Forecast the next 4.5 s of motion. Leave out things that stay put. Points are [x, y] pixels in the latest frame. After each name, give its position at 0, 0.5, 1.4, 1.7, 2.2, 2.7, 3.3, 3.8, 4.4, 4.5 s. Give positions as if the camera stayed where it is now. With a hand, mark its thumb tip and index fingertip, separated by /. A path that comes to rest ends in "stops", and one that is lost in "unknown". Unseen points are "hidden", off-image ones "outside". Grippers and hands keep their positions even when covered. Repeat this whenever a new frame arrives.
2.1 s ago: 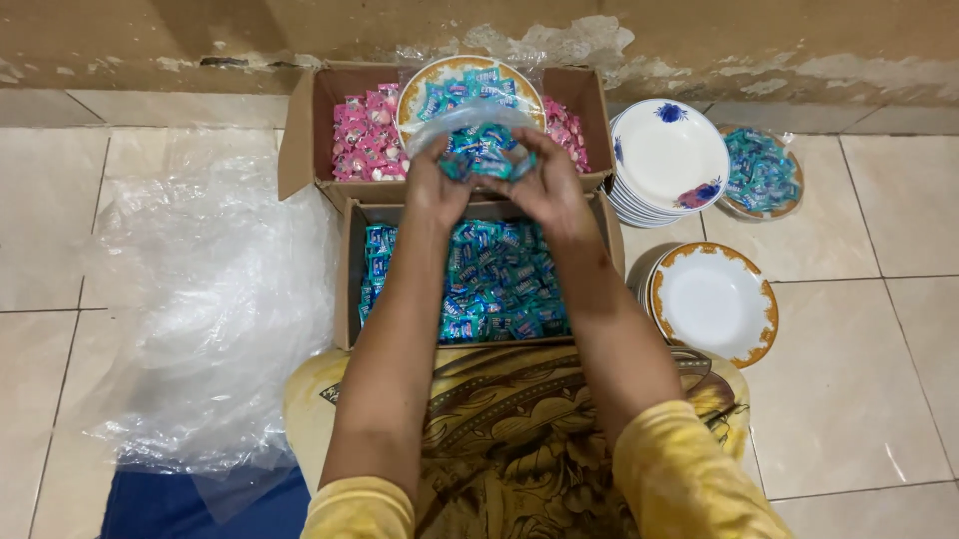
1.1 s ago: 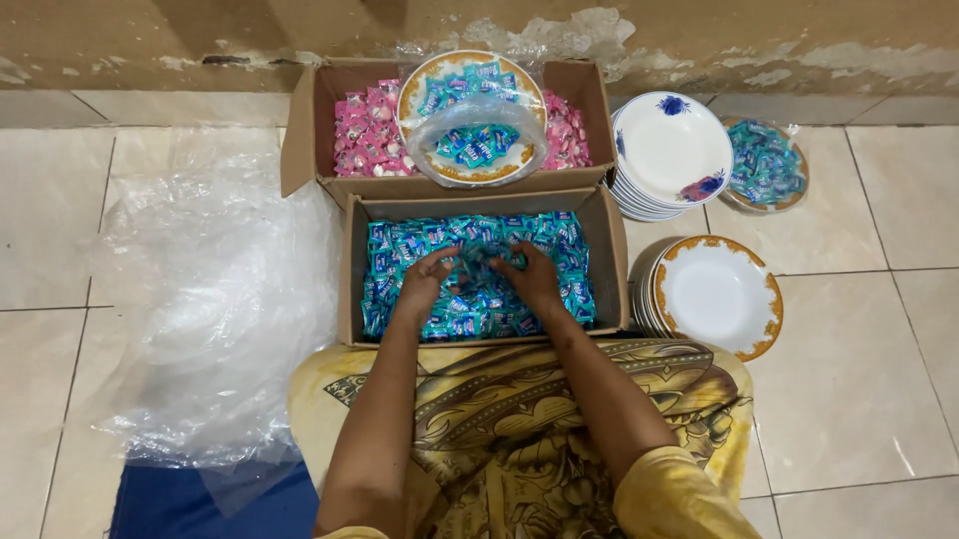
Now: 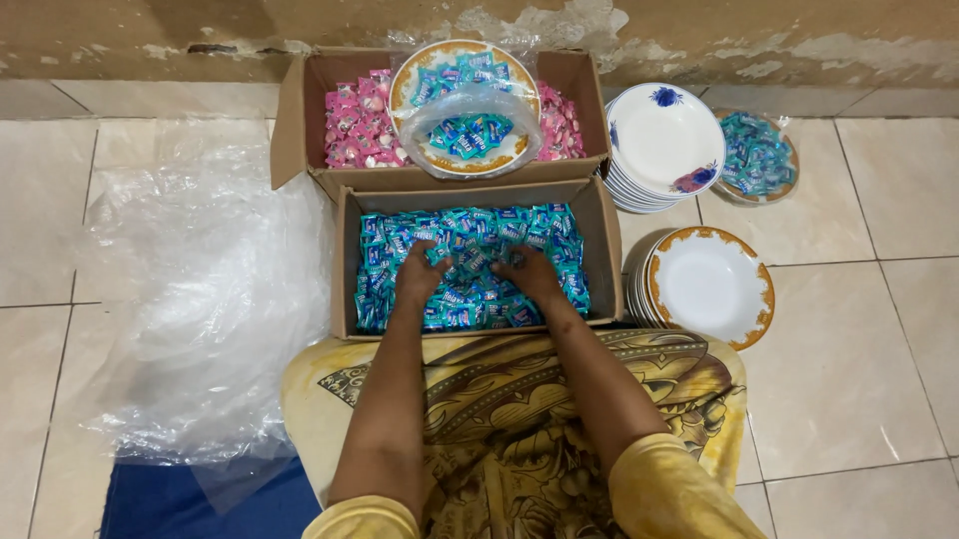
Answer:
handful of blue wrapped candies: [435, 259] [426, 266] [452, 258] [430, 266] [443, 148] hidden hidden hidden hidden hidden
handful of blue wrapped candies: [509, 260] [509, 257] [488, 265] [509, 256] [508, 152] hidden hidden hidden hidden hidden
handful of blue wrapped candies: hidden hidden hidden hidden hidden hidden [511, 246] [531, 243] [520, 258] [519, 258]
left hand: [452, 259]/[434, 244] [431, 251]/[423, 253] [457, 266]/[456, 251] [432, 241]/[434, 244] [429, 118]/[450, 122] [449, 254]/[449, 227] [439, 244]/[445, 236] [412, 239]/[407, 225] [435, 264]/[436, 255] [431, 263]/[436, 244]
right hand: [488, 267]/[506, 251] [498, 244]/[511, 261] [477, 273]/[474, 252] [508, 235]/[491, 239] [526, 115]/[508, 122] [503, 267]/[507, 242] [499, 236]/[498, 229] [549, 216]/[531, 224] [507, 260]/[504, 242] [512, 275]/[507, 237]

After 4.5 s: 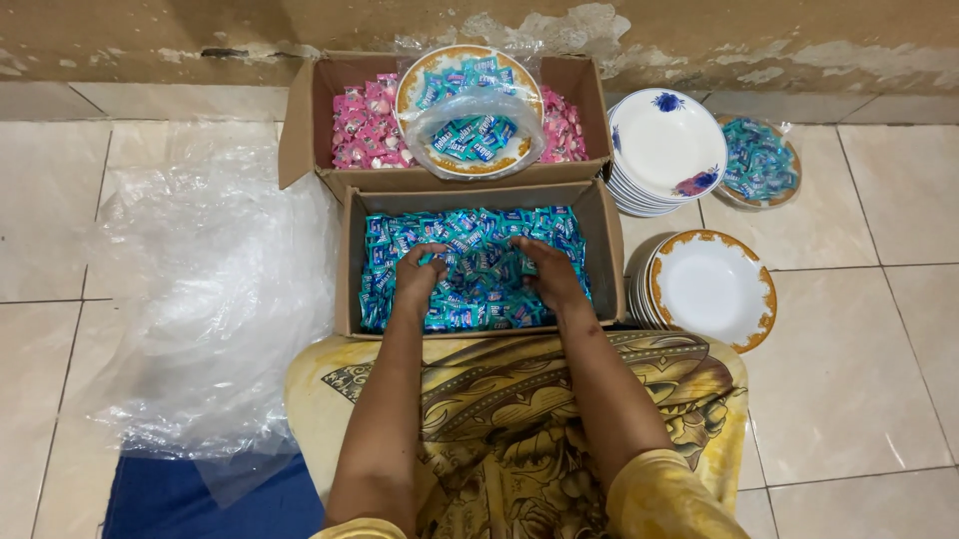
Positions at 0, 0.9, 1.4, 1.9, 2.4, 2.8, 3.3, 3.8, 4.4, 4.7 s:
handful of blue wrapped candies: [429, 260] [444, 266] [437, 263] [460, 155] hidden hidden hidden hidden hidden hidden
handful of blue wrapped candies: [527, 262] [525, 267] [532, 265] [515, 153] hidden hidden hidden hidden hidden hidden
handful of blue wrapped candies: hidden hidden hidden hidden hidden [510, 272] [504, 280] [521, 262] [524, 276] [531, 263]
left hand: [440, 266]/[445, 247] [454, 269]/[446, 255] [436, 250]/[437, 251] [458, 128]/[458, 132] [464, 293]/[463, 266] [457, 272]/[449, 260] [450, 272]/[443, 259] [430, 253]/[429, 242] [458, 286]/[460, 272] [427, 253]/[441, 245]
right hand: [520, 279]/[515, 240] [504, 278]/[525, 265] [527, 251]/[524, 249] [523, 125]/[518, 127] [491, 297]/[495, 274] [497, 271]/[505, 265] [502, 286]/[496, 270] [557, 240]/[528, 226] [519, 278]/[521, 265] [549, 242]/[523, 237]

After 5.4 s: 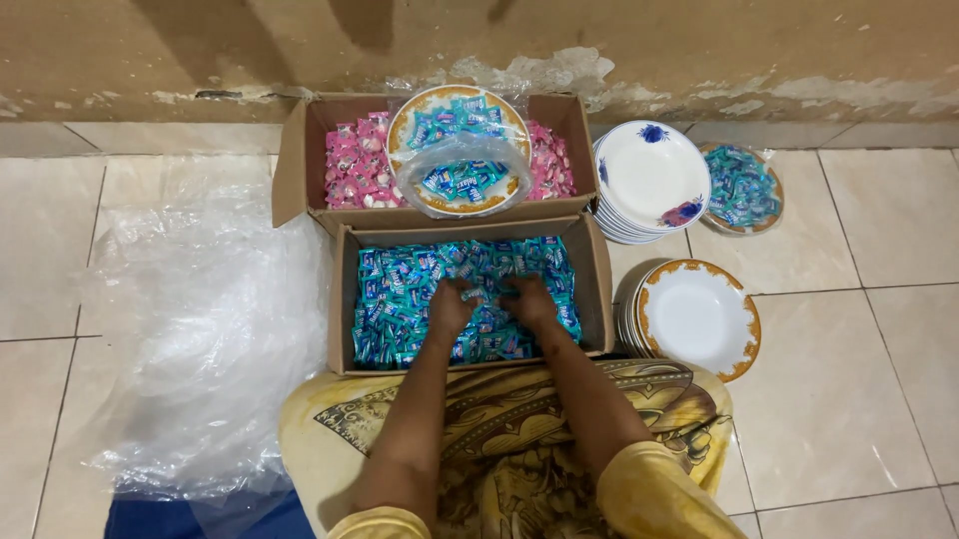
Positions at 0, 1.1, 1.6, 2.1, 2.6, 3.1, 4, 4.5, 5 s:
handful of blue wrapped candies: [509, 292] [470, 178] hidden hidden hidden hidden hidden hidden hidden
handful of blue wrapped candies: hidden hidden hidden hidden [448, 300] [423, 297] [447, 293] [431, 290] [428, 293]
handful of blue wrapped candies: hidden hidden hidden hidden [499, 295] [517, 275] [513, 296] [520, 270] [511, 292]
left hand: [480, 297]/[469, 287] [428, 271]/[432, 259] [428, 288]/[433, 275] [430, 277]/[440, 260] [450, 297]/[461, 292] [408, 272]/[421, 260] [455, 298]/[445, 285] [418, 270]/[440, 267] [444, 283]/[440, 281]
right hand: [498, 301]/[504, 282] [453, 204]/[447, 193] [455, 192]/[461, 190] [514, 261]/[502, 254] [491, 300]/[491, 283] [561, 248]/[520, 248] [506, 304]/[511, 287] [550, 252]/[519, 247] [499, 290]/[505, 281]

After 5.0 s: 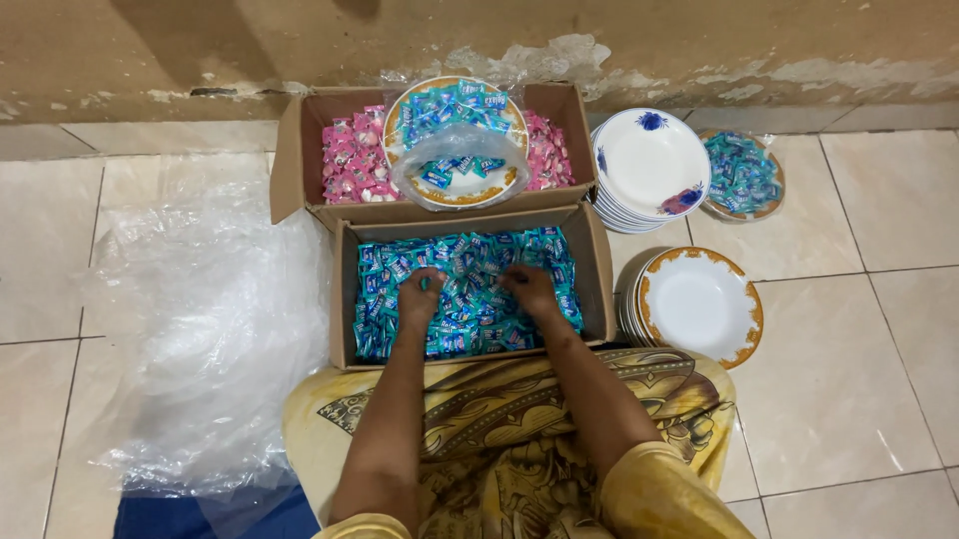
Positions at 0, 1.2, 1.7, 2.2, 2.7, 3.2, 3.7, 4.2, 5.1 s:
handful of blue wrapped candies: hidden hidden [441, 290] [424, 286] [405, 278] [433, 290] [419, 282] [419, 281] [431, 279]
handful of blue wrapped candies: hidden hidden [499, 283] [500, 268] [523, 262] [489, 283] [512, 273] [504, 272] [503, 267]
left hand: [443, 272]/[439, 270] [423, 248]/[427, 238] [453, 287]/[454, 287] [423, 271]/[430, 265] [403, 259]/[401, 252] [445, 294]/[440, 291] [411, 267]/[418, 258] [393, 259]/[411, 255] [446, 283]/[424, 260]
right hand: [498, 278]/[503, 269] [509, 227]/[500, 219] [493, 288]/[494, 276] [494, 257]/[493, 260] [547, 236]/[524, 233] [482, 282]/[483, 271] [508, 247]/[496, 256] [492, 265]/[498, 268] [482, 268]/[499, 253]

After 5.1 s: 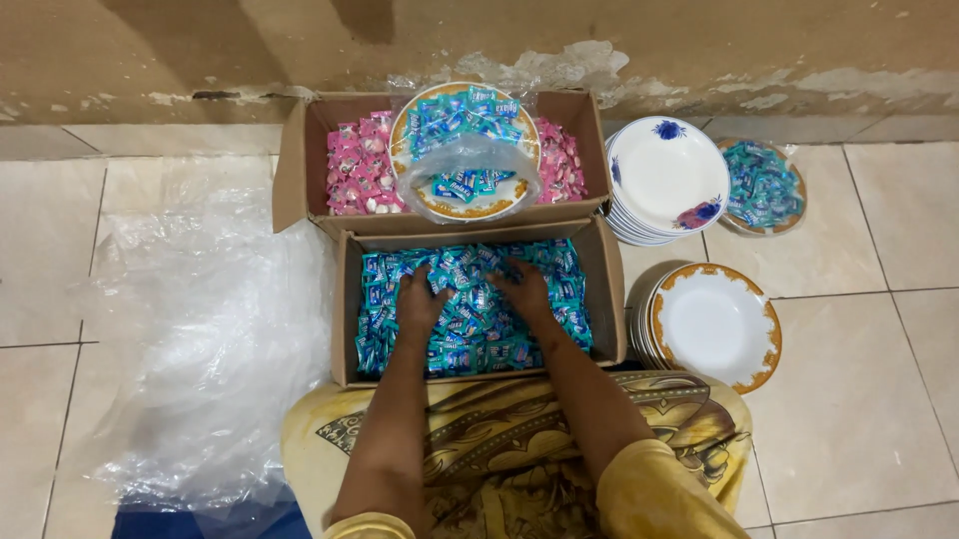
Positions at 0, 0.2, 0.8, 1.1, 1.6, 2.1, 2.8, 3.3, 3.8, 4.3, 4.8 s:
handful of blue wrapped candies: [436, 286] [434, 289] [420, 291] [448, 186] hidden hidden hidden hidden hidden hidden hidden
handful of blue wrapped candies: [509, 275] [501, 281] [517, 296] [503, 185] hidden hidden hidden hidden hidden hidden hidden
handful of blue wrapped candies: hidden hidden hidden hidden hidden [511, 289] [514, 275] [509, 288] [522, 287] [514, 263] [508, 286]
left hand: [451, 291]/[429, 267] [439, 293]/[433, 279] [409, 284]/[417, 264] [436, 162]/[448, 163] [457, 312]/[463, 289] [442, 287]/[432, 272] [405, 268]/[411, 254] [453, 302]/[429, 285] [427, 283]/[423, 263] [435, 244]/[436, 231] [440, 285]/[439, 287]
right hand: [488, 276]/[506, 260] [489, 280]/[497, 267] [522, 280]/[511, 270] [518, 161]/[506, 164] [498, 309]/[498, 286] [485, 286]/[498, 282] [558, 245]/[516, 247] [494, 291]/[506, 280] [520, 270]/[520, 268] [515, 227]/[496, 235] [499, 267]/[501, 273]

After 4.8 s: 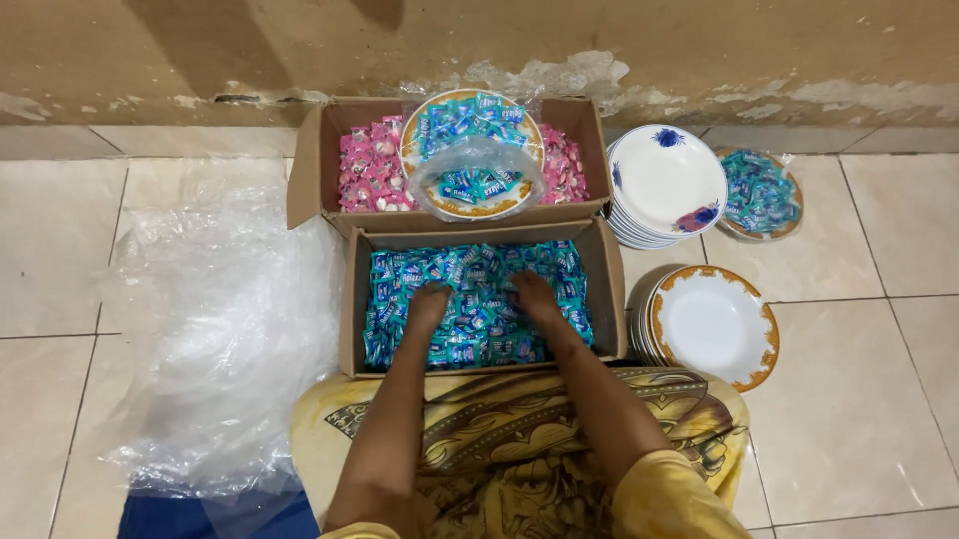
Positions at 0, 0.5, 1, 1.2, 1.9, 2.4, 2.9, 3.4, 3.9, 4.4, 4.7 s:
handful of blue wrapped candies: [441, 296] [461, 185] hidden hidden hidden hidden hidden hidden hidden hidden hidden
handful of blue wrapped candies: [517, 290] [513, 186] hidden hidden hidden hidden hidden hidden hidden hidden hidden
handful of blue wrapped candies: hidden hidden hidden [457, 295] [435, 276] [451, 253] [455, 281] [426, 281] [454, 286] [456, 244] [455, 191]
handful of blue wrapped candies: hidden hidden hidden [498, 290] [514, 282] [528, 258] [510, 282] [528, 287] [497, 285] [515, 249] [492, 190]
left hand: [452, 288]/[450, 290] [466, 169]/[460, 165] [460, 292]/[462, 269] [464, 300]/[461, 284] [432, 269]/[444, 259] [453, 245]/[457, 228] [469, 289]/[465, 261] [424, 265]/[431, 257] [471, 292]/[454, 278] [458, 234]/[456, 225] [444, 196]/[453, 174]
right hand: [509, 272]/[510, 277] [508, 152]/[509, 162] [491, 287]/[491, 261] [499, 289]/[490, 284] [519, 240]/[500, 260] [526, 224]/[518, 224] [497, 292]/[506, 263] [519, 265]/[514, 255] [475, 288]/[492, 274] [512, 235]/[502, 234] [496, 199]/[492, 176]

